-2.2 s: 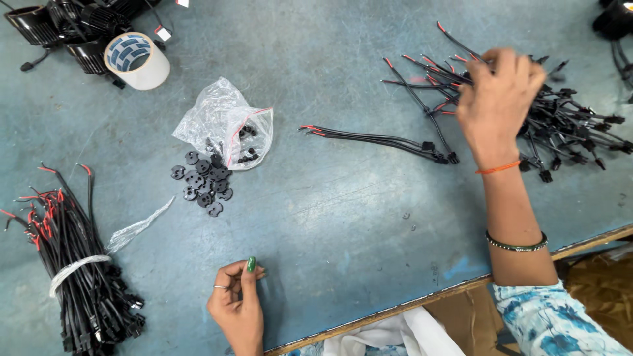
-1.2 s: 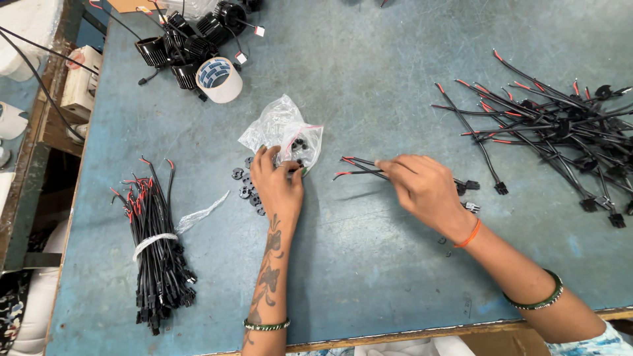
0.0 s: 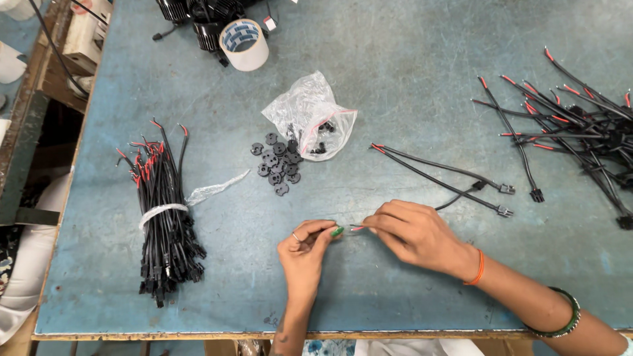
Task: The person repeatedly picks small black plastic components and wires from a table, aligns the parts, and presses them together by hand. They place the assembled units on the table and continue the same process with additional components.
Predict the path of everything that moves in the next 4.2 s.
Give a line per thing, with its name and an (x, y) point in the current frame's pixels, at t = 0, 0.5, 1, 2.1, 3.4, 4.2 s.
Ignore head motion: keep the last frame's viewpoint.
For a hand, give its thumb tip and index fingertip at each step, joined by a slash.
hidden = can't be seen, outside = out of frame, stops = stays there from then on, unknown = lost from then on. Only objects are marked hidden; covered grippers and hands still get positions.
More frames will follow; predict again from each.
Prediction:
black cable with connector: (423, 214) (423, 225) (420, 226) (428, 219) stops
black plastic disc: hidden hidden hidden (275, 191) (349, 229) (359, 237)
small black grommet: (337, 227) (346, 244) (343, 249) (318, 222) stops
left hand: (331, 229)/(333, 221) (338, 248)/(340, 240) (334, 250)/(334, 245) (285, 194)/(277, 189) (351, 235)/(350, 229) (363, 243)/(355, 251)
right hand: (377, 232)/(368, 223) (375, 246)/(370, 235) (372, 254)/(367, 244) (374, 241)/(370, 234) stops

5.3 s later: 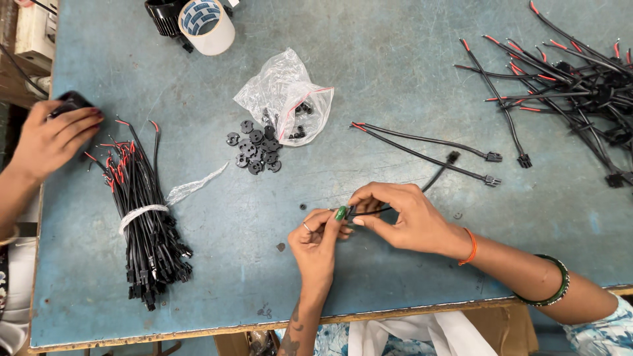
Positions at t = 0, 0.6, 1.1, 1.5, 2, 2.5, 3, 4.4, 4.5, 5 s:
black cable with connector: (399, 204) (403, 207) (402, 209) (400, 211) (402, 210) (398, 210) (392, 215) (415, 192) (419, 195) (421, 205)
black plastic disc: (351, 213) (345, 213) (345, 217) (344, 216) (348, 215) (347, 213) hidden (437, 179) (442, 179) (439, 188)
small black grommet: (303, 206) (303, 206) (303, 206) (303, 206) (303, 206) (303, 206) (303, 206) (309, 207) (313, 205) (344, 224)
left hand: (338, 217)/(343, 212) (344, 223)/(339, 206) (343, 225)/(337, 211) (342, 225)/(337, 211) (348, 224)/(343, 209) (343, 223)/(340, 208) (328, 228)/(331, 217) (304, 213)/(300, 203) (309, 211)/(307, 203) (333, 229)/(335, 221)
right hand: (359, 220)/(355, 202) (362, 219)/(361, 213) (363, 224)/(360, 218) (361, 226)/(358, 221) (366, 223)/(359, 218) (368, 220)/(363, 212) (355, 240)/(345, 221) (378, 202)/(365, 193) (375, 204)/(367, 196) (364, 228)/(361, 220)

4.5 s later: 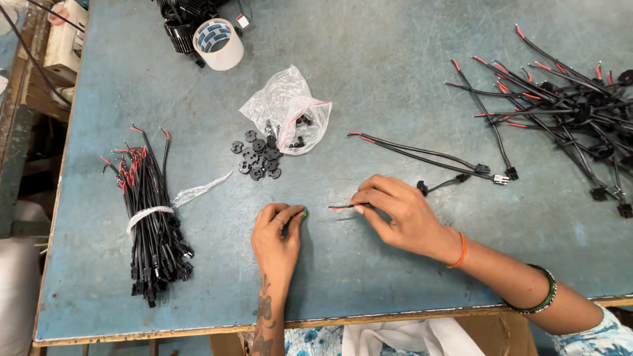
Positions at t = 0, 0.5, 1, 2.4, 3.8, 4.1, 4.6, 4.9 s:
black cable with connector: (399, 201) (399, 212) (399, 212) (400, 212) (504, 96) stops
black cable with connector: (420, 150) (420, 150) (420, 150) (420, 150) (412, 152) (415, 146) (411, 156) (398, 169)
black plastic disc: hidden hidden hidden hidden hidden hidden (271, 173) (289, 189)
small black grommet: (303, 211) (333, 230) (336, 232) hidden hidden hidden hidden hidden
left hand: (300, 217)/(299, 210) (324, 236)/(325, 228) (325, 237)/(328, 230) (303, 238)/(306, 238) (264, 235)/(276, 242) (261, 223)/(267, 227) (279, 174)/(269, 160) (280, 166)/(276, 158)
right hand: (361, 210)/(353, 203) (349, 232)/(346, 225) (346, 235)/(346, 228) (350, 233)/(349, 221) (397, 156)/(399, 147) (407, 148)/(408, 142) (403, 168)/(377, 152) (378, 181)/(365, 167)

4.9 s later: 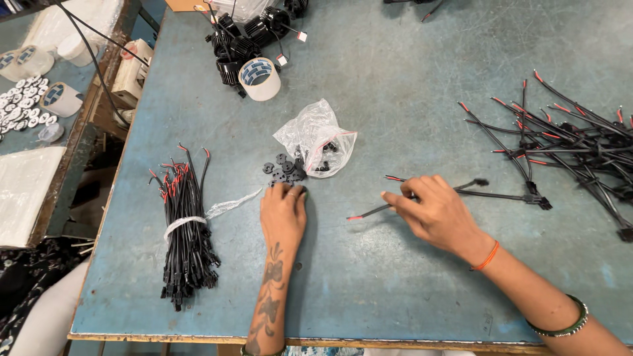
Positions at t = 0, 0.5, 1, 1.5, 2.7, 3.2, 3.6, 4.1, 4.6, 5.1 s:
black cable with connector: (415, 198) (406, 221) (407, 226) (421, 228) (424, 240) (425, 243) (422, 243) (426, 249) (415, 254) (410, 254)
black plastic disc: (311, 212) (336, 238) (352, 257) (358, 248) (356, 249) (356, 253) (356, 254) (360, 255) (364, 257) (358, 255)
left hand: (304, 189)/(301, 182) (336, 242)/(333, 231) (359, 253)/(361, 245) (360, 255)/(353, 236) (359, 255)/(352, 239) (361, 258)/(349, 238) (360, 259)/(338, 236) (365, 261)/(354, 236) (364, 260)/(352, 236) (358, 261)/(351, 245)
right hand: (396, 209)/(384, 195) (395, 229)/(360, 216) (372, 252)/(352, 242) (371, 248)/(368, 239) (370, 255)/(364, 248) (369, 260)/(366, 251) (367, 265)/(365, 256) (371, 265)/(371, 259) (371, 261)/(357, 233) (368, 256)/(365, 251)

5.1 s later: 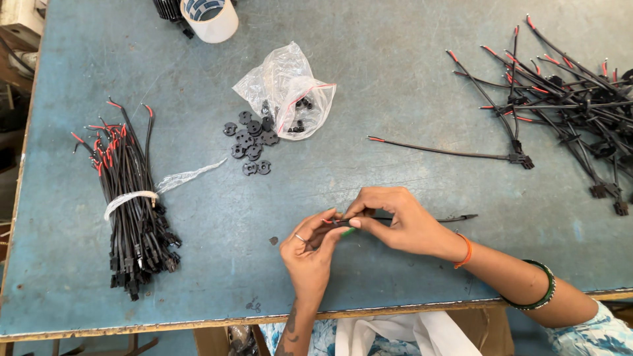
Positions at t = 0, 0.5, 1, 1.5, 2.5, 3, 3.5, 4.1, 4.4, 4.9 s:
black cable with connector: (398, 220) (390, 204) (386, 208) (382, 218) (373, 205) (413, 197) (420, 187) (425, 184) (428, 182) (422, 188)
black plastic disc: (341, 222) (341, 222) (345, 230) (329, 227) (360, 210) hidden hidden hidden hidden hidden
small black grommet: hidden hidden hidden hidden hidden hidden (304, 116) (307, 140) (334, 184) (341, 203)
left hand: (342, 228)/(334, 212) (342, 233)/(333, 217) (347, 237)/(342, 224) (335, 236)/(327, 222) (320, 222)/(329, 218) (279, 181)/(282, 174) (311, 115)/(308, 109) (302, 139)/(305, 138) (325, 192)/(330, 184) (335, 208)/(334, 200)
right hand: (354, 224)/(351, 219) (356, 228)/(350, 219) (358, 233)/(352, 228) (358, 232)/(349, 207) (355, 223)/(356, 212) (366, 209)/(350, 199) (364, 205)/(357, 200) (367, 195)/(360, 187) (370, 185)/(366, 175) (365, 205)/(364, 194)

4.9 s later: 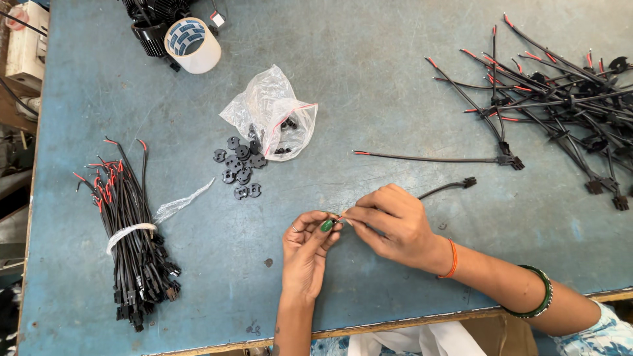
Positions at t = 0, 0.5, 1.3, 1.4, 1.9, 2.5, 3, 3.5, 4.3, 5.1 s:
black cable with connector: (408, 202) (405, 208) (407, 208) (407, 209) (407, 208) (392, 199) (395, 205) (350, 223) (474, 125) (474, 125)
black cable with connector: (433, 159) (433, 159) (433, 159) (433, 159) (433, 159) (433, 159) (433, 159) (433, 159) (436, 161) (389, 181)
black plastic disc: (254, 190) (254, 190) (254, 190) (254, 190) (254, 190) (254, 190) (254, 190) (254, 190) (253, 192) (317, 208)
small black grommet: (332, 220) (335, 221) (337, 220) (337, 221) (339, 221) (343, 218) (339, 220) (350, 225) hidden hidden
left hand: (326, 225)/(325, 217) (329, 224)/(328, 219) (329, 226)/(329, 220) (329, 226)/(329, 220) (334, 228)/(333, 216) (335, 226)/(337, 215) (329, 221)/(331, 222) (269, 237)/(269, 238) (260, 195)/(250, 182) (318, 219)/(312, 199)
right hand: (353, 222)/(349, 212) (352, 230)/(349, 221) (351, 230)/(347, 221) (350, 231)/(346, 221) (350, 228)/(345, 219) (351, 226)/(342, 200) (349, 230)/(345, 217) (348, 229)/(347, 219) (416, 157)/(418, 142) (378, 193)/(358, 181)

